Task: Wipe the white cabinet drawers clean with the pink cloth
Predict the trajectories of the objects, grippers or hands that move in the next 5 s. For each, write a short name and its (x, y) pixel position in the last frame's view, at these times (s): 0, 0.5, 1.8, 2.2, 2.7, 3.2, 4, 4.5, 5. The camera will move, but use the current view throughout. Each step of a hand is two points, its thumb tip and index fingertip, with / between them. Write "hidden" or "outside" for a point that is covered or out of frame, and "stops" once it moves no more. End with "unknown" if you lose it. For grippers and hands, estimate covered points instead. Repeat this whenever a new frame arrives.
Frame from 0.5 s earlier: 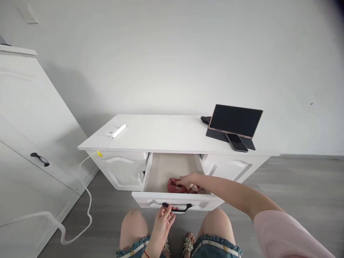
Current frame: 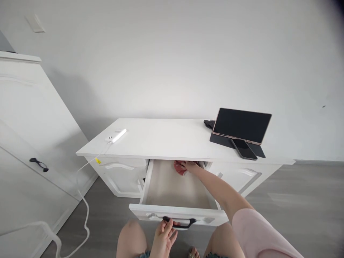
pink cloth: hidden hidden (245, 215) (180, 207) (148, 212) (170, 217) (211, 220) (202, 226) (151, 228)

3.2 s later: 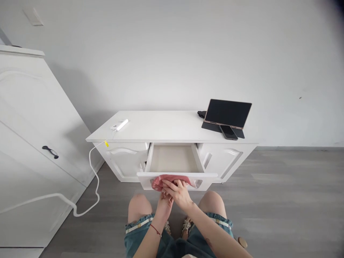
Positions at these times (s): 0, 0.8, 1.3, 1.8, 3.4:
pink cloth: (168, 181) (199, 184) (193, 190) (153, 191) (224, 191)
left hand: (172, 192)/(168, 187) (171, 184)/(168, 188) (171, 187)/(168, 189) (143, 212)/(143, 213) (170, 183)/(167, 187)
right hand: (166, 191)/(162, 187) (201, 191)/(198, 184) (187, 194)/(191, 186) (154, 188)/(154, 188) (230, 186)/(230, 188)

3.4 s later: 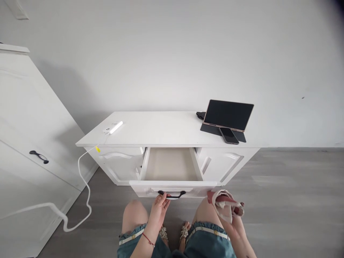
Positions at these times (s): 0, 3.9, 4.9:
pink cloth: (225, 204) hidden (159, 189)
white drawer with black handle: (172, 185) (171, 156) (171, 156)
white drawer with black handle: hidden (170, 190) (170, 200)
left hand: (166, 193)/(163, 197) (169, 195)/(167, 198) (170, 203)/(168, 208)

